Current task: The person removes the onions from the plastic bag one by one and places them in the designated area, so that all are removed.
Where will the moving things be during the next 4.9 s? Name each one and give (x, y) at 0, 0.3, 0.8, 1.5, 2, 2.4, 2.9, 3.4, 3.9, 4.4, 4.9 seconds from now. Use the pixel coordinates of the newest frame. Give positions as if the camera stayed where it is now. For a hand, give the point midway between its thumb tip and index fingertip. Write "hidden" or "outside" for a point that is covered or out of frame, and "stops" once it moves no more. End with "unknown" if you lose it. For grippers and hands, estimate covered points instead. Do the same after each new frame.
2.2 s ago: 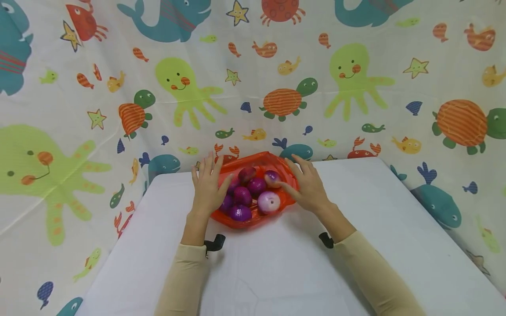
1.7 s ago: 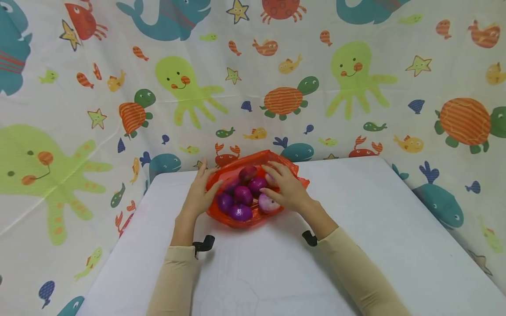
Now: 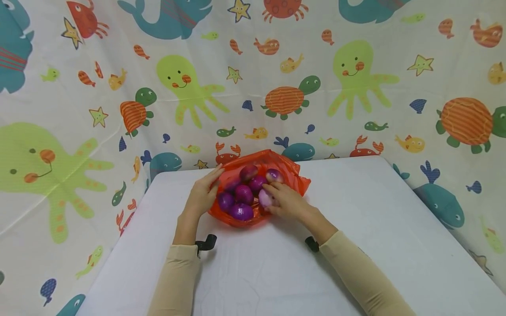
pale pink onion: (266, 199) (274, 183) (303, 165) (336, 167) (361, 174) (371, 179) (373, 179) (377, 180) stops
right hand: (260, 198) (266, 183) (297, 165) (331, 165) (360, 168) (370, 174) (372, 174) (373, 174) (340, 154) (288, 164) (260, 182)

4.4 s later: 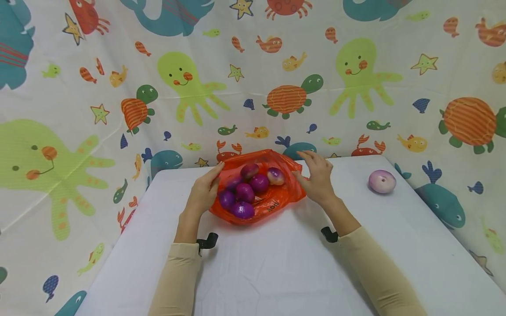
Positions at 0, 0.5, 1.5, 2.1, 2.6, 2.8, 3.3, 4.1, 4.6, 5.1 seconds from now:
deep purple onion: (243, 210) (243, 210) (240, 210) (242, 213) (246, 207) (250, 200) (280, 176) (330, 165) (341, 170) (350, 174)
right hand: (290, 163) (262, 181) (233, 210) (233, 215) (236, 207) (241, 201) (271, 177) (321, 164) (333, 168) (345, 173)

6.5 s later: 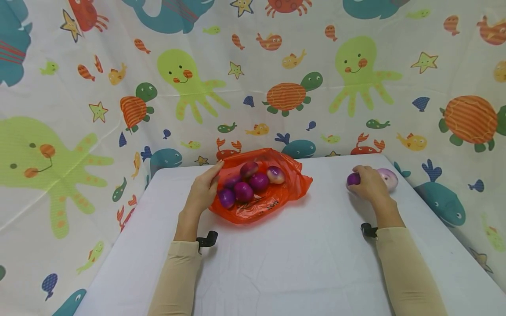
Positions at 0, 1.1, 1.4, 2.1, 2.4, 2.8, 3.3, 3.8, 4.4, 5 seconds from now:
purple and white onion: (275, 175) (275, 175) (272, 175) (273, 176) (272, 178) (273, 180) (272, 178) (275, 169) (300, 160) (316, 156)
right hand: (348, 179) (270, 171) (262, 176) (262, 179) (264, 178) (265, 180) (264, 179) (266, 171) (290, 159) (308, 154)

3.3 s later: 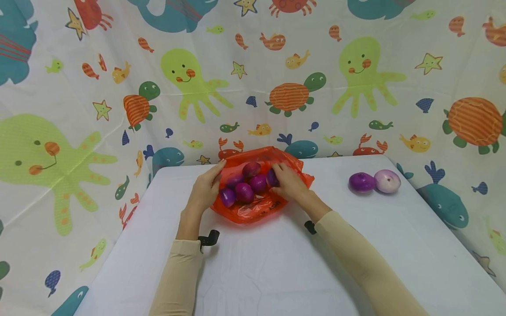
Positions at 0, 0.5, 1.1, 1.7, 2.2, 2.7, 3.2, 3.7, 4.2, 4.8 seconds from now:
purple and white onion: (274, 178) (277, 169) (302, 160) (318, 157) (331, 156) (336, 161) (338, 172) (338, 179) stops
right hand: (266, 178) (268, 171) (292, 160) (311, 154) (323, 153) (330, 159) (333, 172) (332, 179) stops

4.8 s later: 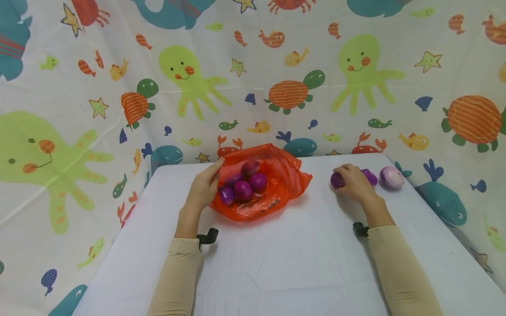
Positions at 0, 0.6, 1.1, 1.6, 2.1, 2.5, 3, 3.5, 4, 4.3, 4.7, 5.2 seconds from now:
right hand: (332, 180) (332, 178) (323, 166) (305, 162) (287, 162) (274, 165) (258, 173) (252, 178) (249, 178) (247, 179) (248, 182) (250, 187)

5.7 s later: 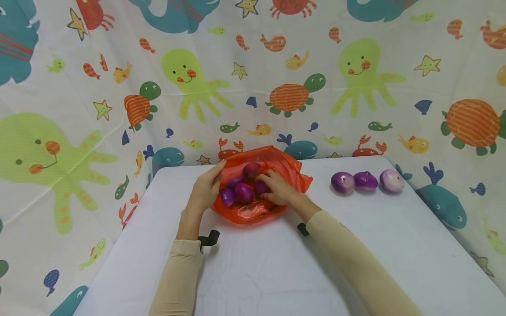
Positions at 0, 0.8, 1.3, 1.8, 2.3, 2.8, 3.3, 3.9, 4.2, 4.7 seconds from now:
dark magenta onion: (263, 188) (270, 181) (280, 174) (294, 166) (308, 161) (318, 163) (321, 169) (316, 179) stops
right hand: (253, 189) (261, 183) (271, 177) (287, 167) (300, 161) (310, 164) (314, 171) (309, 182) stops

